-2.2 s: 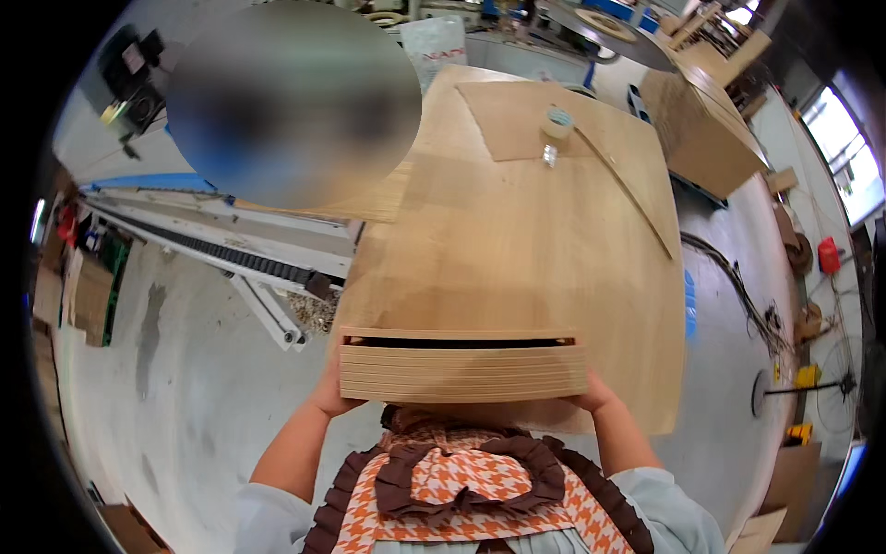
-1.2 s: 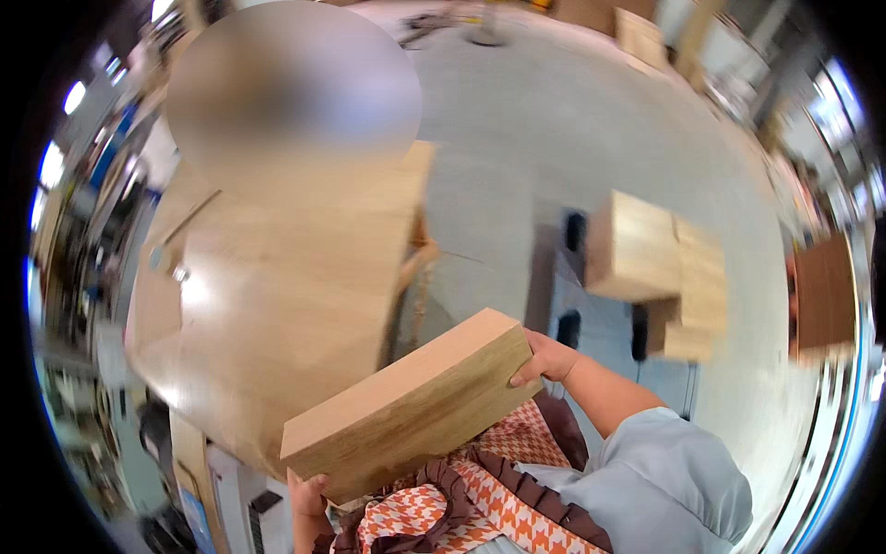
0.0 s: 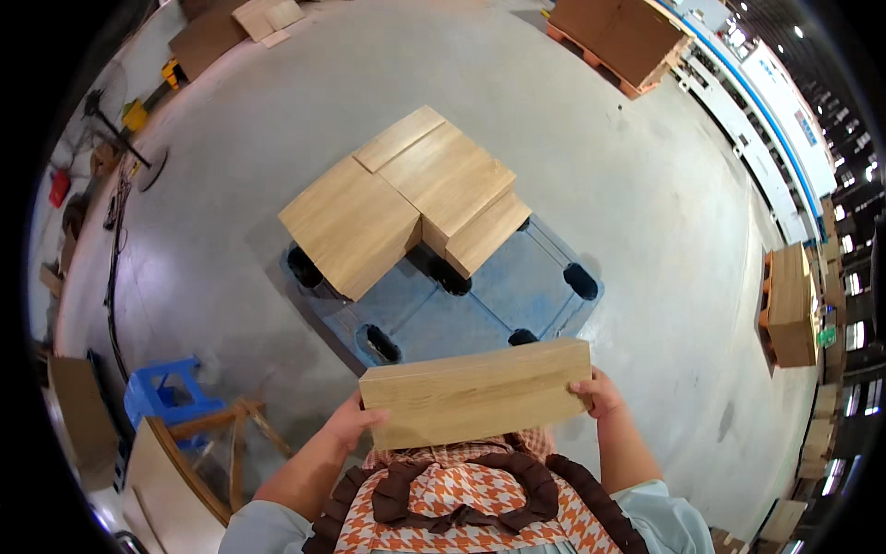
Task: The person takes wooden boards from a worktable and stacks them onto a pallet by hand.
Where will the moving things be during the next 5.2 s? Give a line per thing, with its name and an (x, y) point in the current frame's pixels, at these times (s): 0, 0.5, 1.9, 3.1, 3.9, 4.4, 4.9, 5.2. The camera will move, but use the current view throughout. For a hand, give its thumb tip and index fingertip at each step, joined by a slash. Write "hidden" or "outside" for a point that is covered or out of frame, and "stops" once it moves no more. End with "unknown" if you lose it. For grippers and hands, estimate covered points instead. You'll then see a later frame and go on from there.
stack of light wooden boards: (478, 393) (490, 234) (491, 205) hidden hidden hidden (476, 216) (476, 216)
single light wooden board: hidden hidden hidden outside outside (224, 548) (236, 481) (333, 372)
left hand: (387, 414)/(384, 389) (439, 304)/(433, 301) (458, 256)/(452, 260) outside (239, 518)/(221, 528) (249, 529)/(225, 532) (272, 480)/(254, 463) (328, 422)/(299, 394)
right hand: (574, 390)/(562, 369) (546, 246)/(544, 246) (508, 220)/(507, 230) (357, 414)/(353, 402) (279, 470)/(272, 454) (294, 497)/(297, 484) (248, 456)/(254, 454) (369, 365)/(369, 356)

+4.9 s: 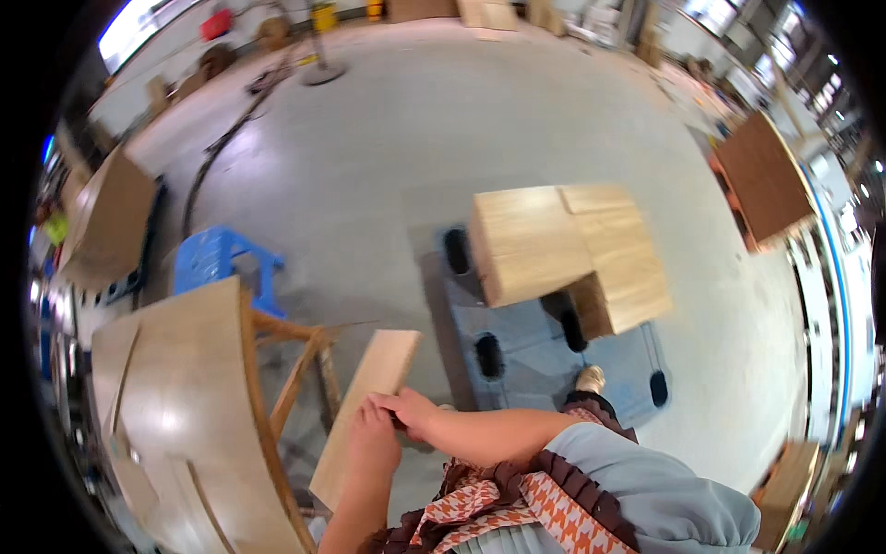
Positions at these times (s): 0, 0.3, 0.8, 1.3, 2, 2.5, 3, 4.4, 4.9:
single light wooden board: (365, 415) (546, 362) (645, 327) (646, 305) (638, 298) (638, 298) hidden hidden hidden
left hand: (384, 429)/(372, 402) (491, 403)/(474, 363) (593, 358)/(584, 347) (519, 389)/(510, 384) (519, 400)/(512, 397) (468, 449)/(458, 444) (410, 503)/(407, 503) outside outside
right hand: (376, 394)/(373, 393) (550, 371)/(546, 364) (625, 359)/(620, 360) (633, 328)/(636, 335) (618, 344)/(627, 351) (521, 455)/(516, 448) (460, 338)/(460, 334) (230, 389)/(217, 368) (237, 381)/(233, 361)

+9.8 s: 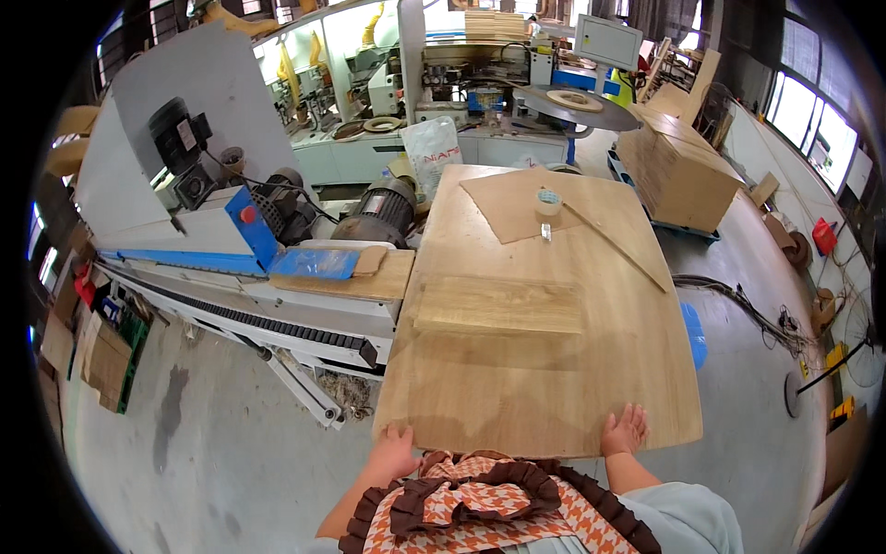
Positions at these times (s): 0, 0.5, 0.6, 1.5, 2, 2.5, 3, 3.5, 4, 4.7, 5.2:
right hand: (611, 419)/(630, 406) (614, 419)/(632, 404) (615, 418)/(634, 404) (622, 405)/(642, 394) (631, 415)/(647, 404) (589, 444)/(598, 416) (585, 455)/(583, 428) unknown

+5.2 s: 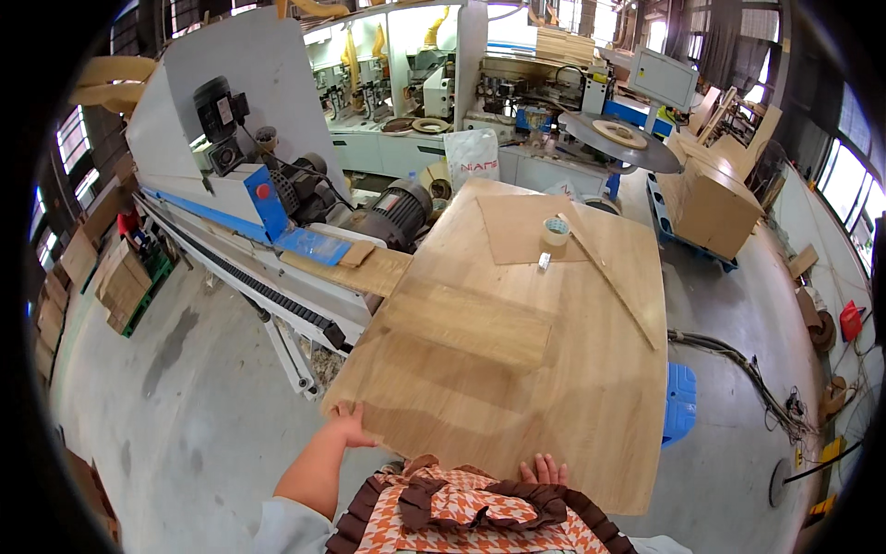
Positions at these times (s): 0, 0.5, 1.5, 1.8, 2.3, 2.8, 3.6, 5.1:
right hand: (517, 488)/(522, 465) (518, 490)/(524, 466) (517, 493)/(522, 466) (518, 493)/(523, 466) (522, 488)/(526, 464) (524, 477)/(528, 461) (531, 472)/(530, 457) (523, 466)/(525, 452)

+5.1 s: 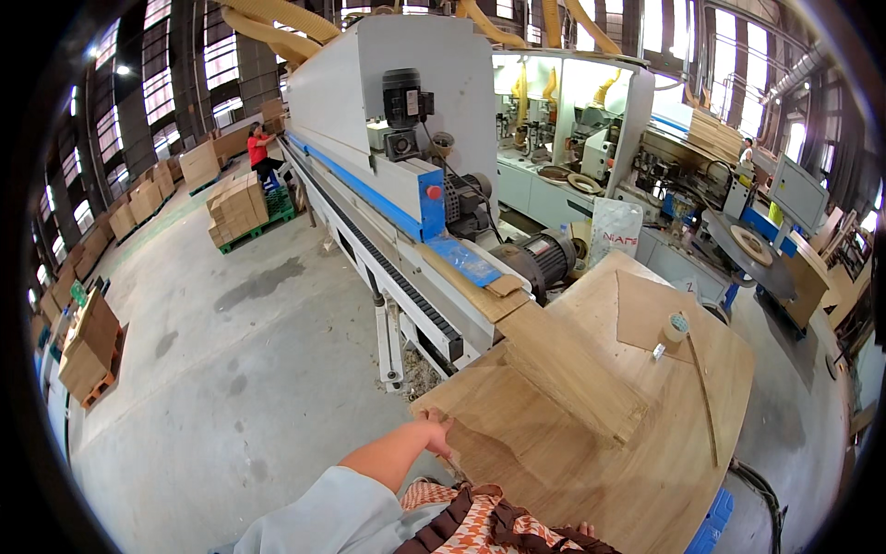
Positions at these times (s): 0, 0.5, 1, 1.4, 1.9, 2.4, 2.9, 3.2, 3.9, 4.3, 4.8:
right hand: (558, 531)/(568, 518) (555, 536)/(568, 526) (557, 542)/(567, 529) (561, 535)/(569, 524) (562, 529)/(571, 517) (561, 527)/(570, 515) (562, 527)/(572, 516) (563, 532)/(574, 520) (554, 544)/(567, 531) (560, 540)/(568, 530) (556, 552)/(567, 536)

